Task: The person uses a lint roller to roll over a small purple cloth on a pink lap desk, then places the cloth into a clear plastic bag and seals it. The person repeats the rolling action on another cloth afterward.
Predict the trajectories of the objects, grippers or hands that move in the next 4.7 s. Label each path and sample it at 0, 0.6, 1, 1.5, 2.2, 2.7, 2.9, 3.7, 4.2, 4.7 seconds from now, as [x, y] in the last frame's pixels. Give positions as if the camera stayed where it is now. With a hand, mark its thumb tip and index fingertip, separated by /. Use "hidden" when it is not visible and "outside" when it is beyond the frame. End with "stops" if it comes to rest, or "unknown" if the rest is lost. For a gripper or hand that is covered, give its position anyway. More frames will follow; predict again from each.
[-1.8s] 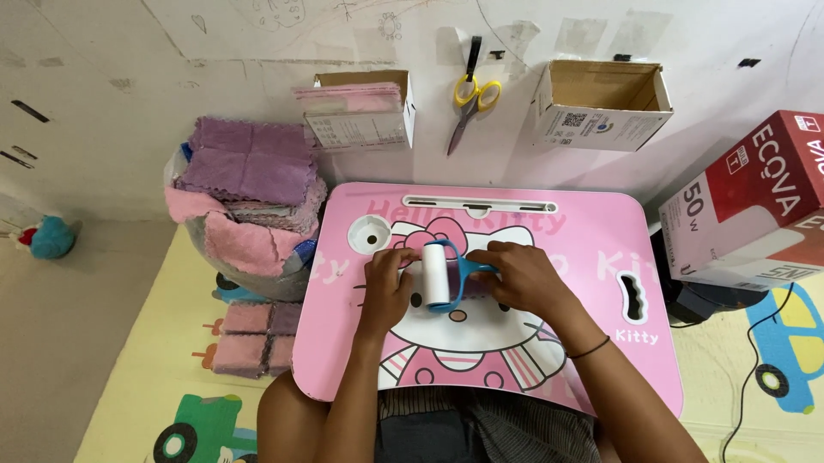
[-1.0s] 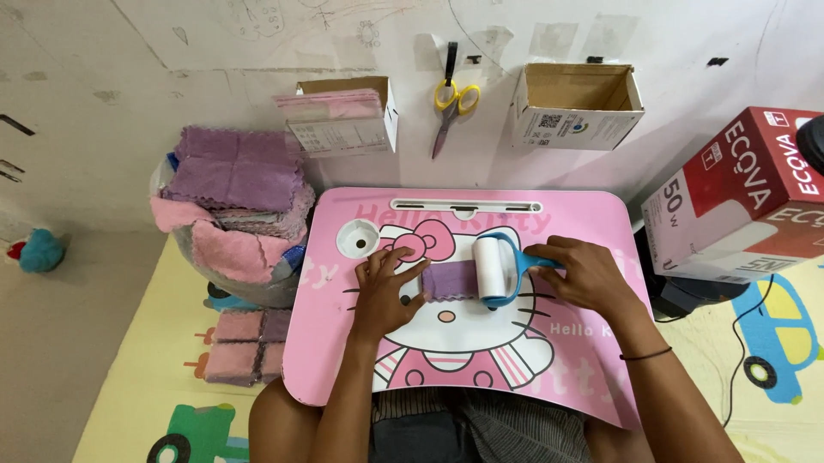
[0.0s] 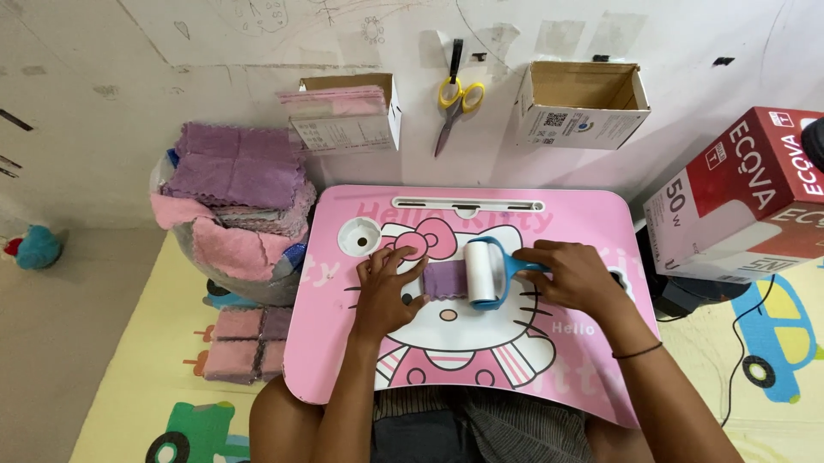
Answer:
blue lint roller: [496, 271] [466, 272] [450, 272] [526, 263] [541, 249] [541, 249] [541, 249] [486, 274] [448, 263] [482, 280]
left hand: [425, 299]/[428, 264] [414, 296]/[416, 251] [405, 285]/[416, 247] [423, 293]/[429, 262] [413, 292]/[418, 270] [418, 285]/[421, 262] [424, 293]/[425, 278] [414, 292]/[408, 296] [412, 299]/[414, 283] [413, 300]/[429, 278]
right hand: [523, 272]/[515, 262] [492, 274]/[484, 262] [478, 272]/[465, 261] [549, 268]/[545, 255] [454, 281]/[447, 259] [466, 309]/[465, 301] [515, 265]/[505, 250] [512, 290]/[506, 270] [477, 276]/[470, 261] [511, 294]/[502, 276]

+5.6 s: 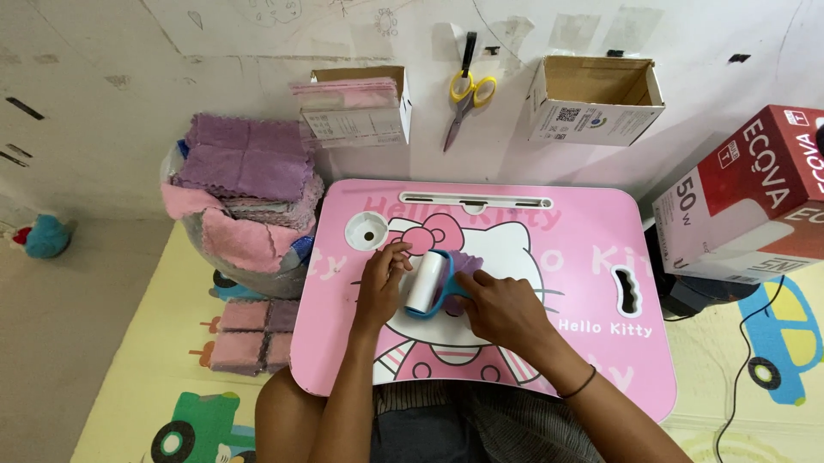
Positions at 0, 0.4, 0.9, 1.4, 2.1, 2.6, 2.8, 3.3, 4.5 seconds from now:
blue lint roller: [438, 284] [478, 290] [462, 283] [480, 291] [493, 295] [542, 249] [538, 235] [632, 67] [601, 109]
left hand: [399, 264]/[413, 248] [431, 291]/[441, 274] [424, 286]/[438, 277] [424, 288]/[441, 278] [437, 289]/[438, 271] [420, 276]/[433, 262] [418, 275]/[428, 264] [419, 271]/[427, 264] [437, 282]/[429, 262]
right hand: [466, 297]/[453, 280] [506, 307]/[499, 288] [491, 298]/[483, 280] [508, 309]/[500, 288] [519, 314]/[511, 291] [574, 262]/[567, 240] [565, 256]/[565, 232] [629, 131]/[665, 99] [515, 212]/[484, 205]

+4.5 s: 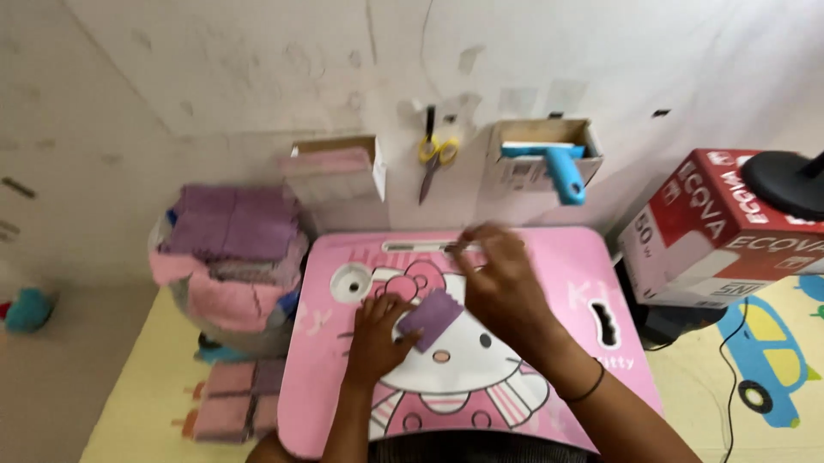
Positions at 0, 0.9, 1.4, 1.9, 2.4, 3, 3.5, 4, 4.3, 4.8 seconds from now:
small folded purple cloth: [430, 319] [442, 351] [462, 330] [466, 323] [468, 322] [480, 317] [484, 312] [468, 334] [466, 321] [474, 312]
clear plastic bag: hidden hidden hidden hidden [360, 242] [428, 324] [424, 321] [437, 335] [439, 315] [430, 305]
left hand: [421, 329]/[413, 309] [418, 340]/[424, 326] [398, 316]/[404, 313] [322, 205]/[317, 195] [352, 269]/[347, 268] [418, 332]/[417, 329] [410, 307]/[414, 306] [431, 324]/[430, 325] [410, 279]/[428, 299] [423, 306]/[421, 302]
right hand: [483, 259]/[454, 255] [443, 331]/[433, 332] [464, 335]/[459, 323] [471, 323]/[462, 293] [474, 319]/[464, 291] [478, 307]/[479, 302] [485, 301]/[477, 293] [467, 332]/[460, 322] [462, 314]/[457, 308] [473, 301]/[470, 300]

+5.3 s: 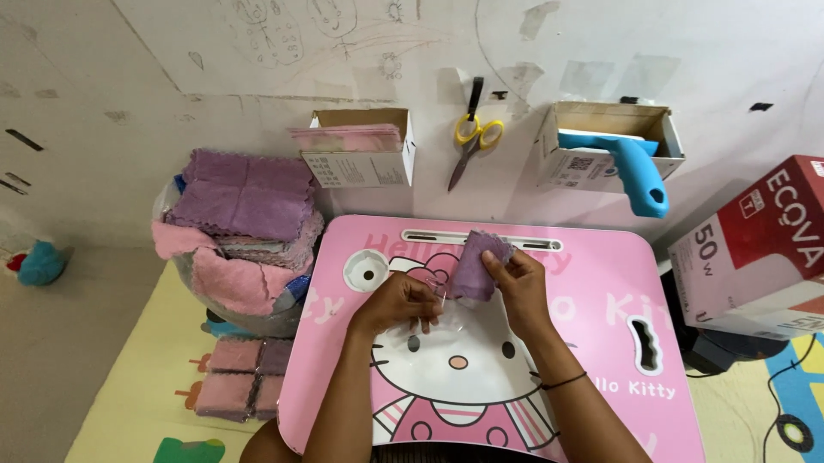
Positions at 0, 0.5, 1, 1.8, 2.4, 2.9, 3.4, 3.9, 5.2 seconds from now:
small folded purple cloth: [479, 266] [461, 293] [471, 305] [468, 290] [470, 293] [465, 296] [464, 299] [458, 296] [443, 300]
clear plastic bag: [440, 319] [435, 317] [459, 324] [464, 320] [458, 315] [459, 314] [456, 314] [454, 311] [443, 300]
left hand: [443, 311]/[440, 312] [441, 295]/[440, 304] [446, 297]/[445, 293] [456, 308]/[459, 287] [450, 299]/[452, 262] [456, 299]/[455, 291] [462, 295]/[459, 292] [459, 291]/[452, 289] [445, 272]/[440, 246]
right hand: [490, 257]/[490, 262] [455, 283]/[462, 288] [460, 295]/[474, 302] [464, 275]/[462, 267] [464, 280]/[458, 274] [461, 281]/[460, 266] [460, 283]/[460, 275] [455, 274]/[456, 275] [452, 291]/[448, 281]

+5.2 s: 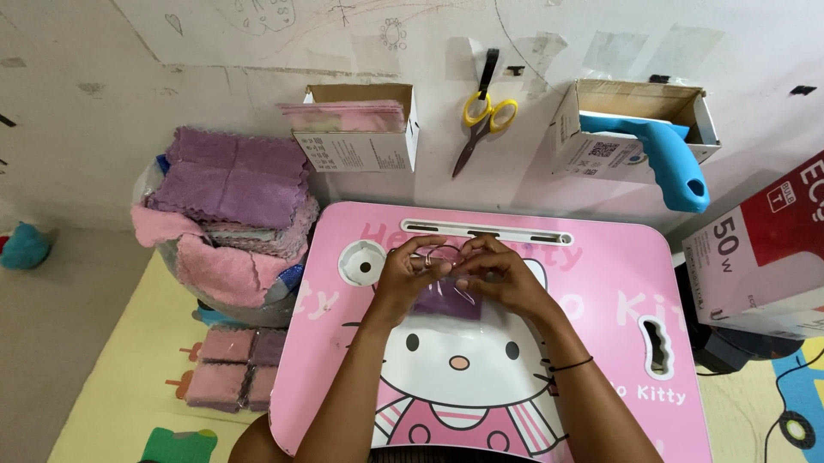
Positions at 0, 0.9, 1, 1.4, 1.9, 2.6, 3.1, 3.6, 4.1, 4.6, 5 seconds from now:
small folded purple cloth: [447, 296] [445, 306] [444, 307] [452, 291] [448, 281] [448, 288] [446, 288] [451, 292] [451, 291] [455, 284] [454, 275]
clear plastic bag: [447, 296] [445, 295] [444, 297] [452, 284] [451, 277] [448, 281] [446, 282] [451, 285] [451, 287] [455, 280] [454, 274]
left hand: [449, 267]/[444, 239] [450, 267]/[443, 237] [449, 266]/[445, 237] [450, 283]/[444, 244] [450, 269]/[445, 238] [447, 257]/[453, 257] [439, 259]/[447, 254] [430, 260]/[442, 262] [433, 257]/[449, 249] [421, 267]/[433, 261] [431, 275]/[432, 238]
right hand: [456, 286]/[453, 276] [458, 287]/[471, 297] [457, 283]/[469, 295] [465, 269]/[478, 289] [474, 254]/[498, 213] [461, 274]/[461, 265] [463, 273]/[463, 259] [474, 262]/[463, 252] [479, 273]/[469, 258] [494, 271]/[472, 269] [475, 275]/[469, 250]

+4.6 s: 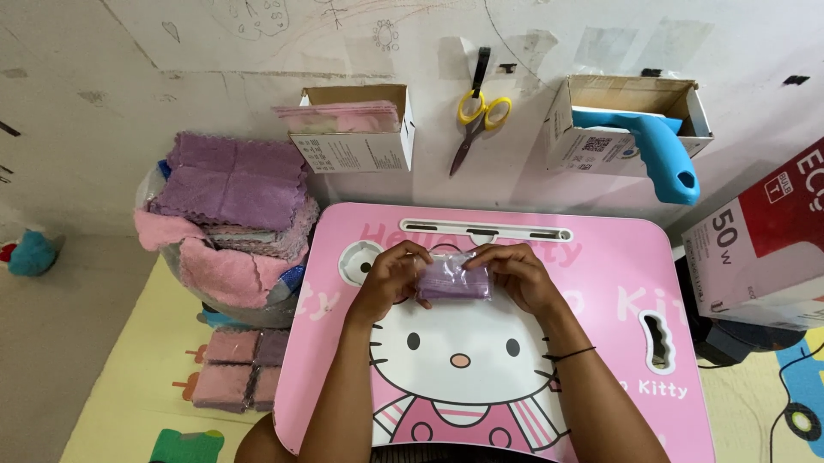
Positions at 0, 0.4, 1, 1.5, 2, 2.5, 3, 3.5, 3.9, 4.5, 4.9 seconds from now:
small folded purple cloth: [453, 280] [452, 271] [453, 269] [457, 284] [456, 283] [455, 282] [402, 304] [240, 355] [262, 375] [273, 382] [281, 379]
clear plastic bag: [453, 277] [452, 270] [453, 269] [457, 284] [456, 283] [455, 282] [402, 304] [240, 355] [262, 375] [273, 382] [281, 379]
left hand: [419, 264]/[431, 257] [429, 271]/[429, 235] [452, 278]/[450, 270] [448, 279]/[451, 270] [449, 280]/[448, 267] [440, 281]/[442, 262] [385, 302]/[382, 284] [224, 366]/[211, 336] [246, 396]/[246, 375] [250, 390]/[248, 407] [266, 375]/[245, 396]
right hand: [492, 267]/[469, 265] [473, 271]/[467, 246] [507, 247]/[468, 237] [473, 277]/[468, 273] [468, 274]/[460, 245] [471, 269]/[461, 242] [473, 266]/[460, 245] [480, 262]/[464, 242] stops

